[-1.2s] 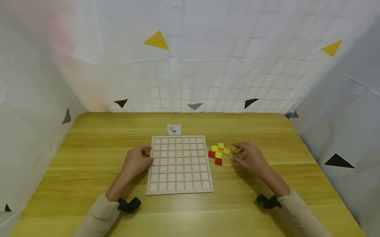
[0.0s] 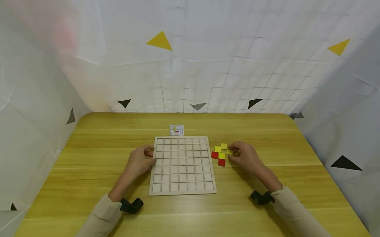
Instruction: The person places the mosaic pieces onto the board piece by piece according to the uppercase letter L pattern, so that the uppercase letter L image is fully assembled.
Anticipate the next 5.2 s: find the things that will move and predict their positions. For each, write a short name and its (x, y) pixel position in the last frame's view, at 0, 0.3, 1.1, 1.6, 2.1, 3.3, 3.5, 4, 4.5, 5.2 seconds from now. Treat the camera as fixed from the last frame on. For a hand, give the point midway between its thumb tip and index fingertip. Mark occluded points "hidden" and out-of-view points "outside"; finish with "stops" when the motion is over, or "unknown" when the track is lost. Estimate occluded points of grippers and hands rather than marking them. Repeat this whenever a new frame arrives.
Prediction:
yellow square mosaic tile: (230, 152) (230, 152) (231, 152) (227, 152) (221, 152) (200, 154) (197, 153) (190, 153) (181, 150) (173, 148)
right hand: (232, 153) (232, 153) (233, 152) (230, 153) (224, 153) (203, 155) (200, 154) (193, 153) (183, 152) (176, 148)

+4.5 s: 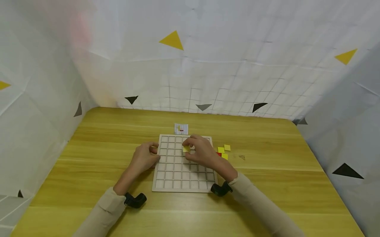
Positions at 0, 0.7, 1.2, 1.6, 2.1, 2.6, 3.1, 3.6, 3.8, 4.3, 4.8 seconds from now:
yellow square mosaic tile: (186, 149) (178, 146) stops
right hand: (188, 150) (181, 147) (180, 146) (180, 146) (180, 145) (180, 146) (181, 144) (188, 153) (192, 158) (204, 169) (217, 174)

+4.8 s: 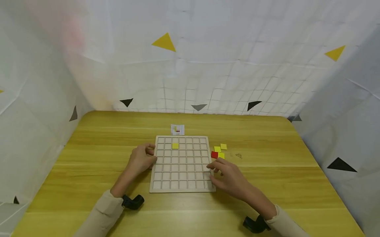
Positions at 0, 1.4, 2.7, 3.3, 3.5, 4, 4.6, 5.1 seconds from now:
right hand: (213, 173) (233, 166) (233, 152) (231, 149) (230, 148) (227, 147) stops

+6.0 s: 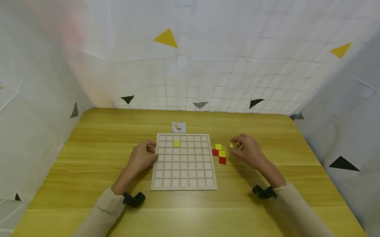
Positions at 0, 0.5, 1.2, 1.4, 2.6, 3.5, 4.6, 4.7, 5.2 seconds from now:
yellow square mosaic tile: (233, 145) (234, 153) (232, 160) (231, 163) (215, 168) (199, 164) (186, 158) (184, 157) (181, 154)
right hand: (235, 146) (236, 154) (234, 162) (233, 164) (217, 170) (201, 165) (188, 159) (187, 158) (183, 155)

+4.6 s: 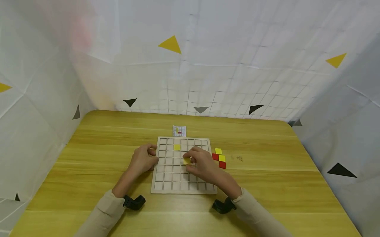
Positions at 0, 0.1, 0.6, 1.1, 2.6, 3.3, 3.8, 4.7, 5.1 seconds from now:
yellow square mosaic tile: (186, 161) (185, 160) (182, 157) (178, 155) stops
right hand: (189, 162) (188, 161) (184, 158) (180, 156) (179, 155) (181, 154) (183, 157) (198, 168) (204, 173)

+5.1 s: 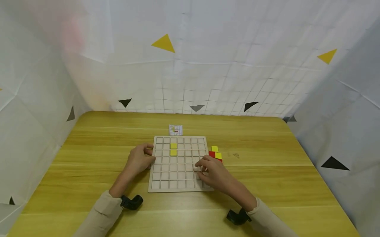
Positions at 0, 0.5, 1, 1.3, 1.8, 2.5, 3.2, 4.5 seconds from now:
right hand: (201, 171) (209, 175) (217, 176) (222, 177) (228, 173) (231, 163) (229, 155) (220, 149)

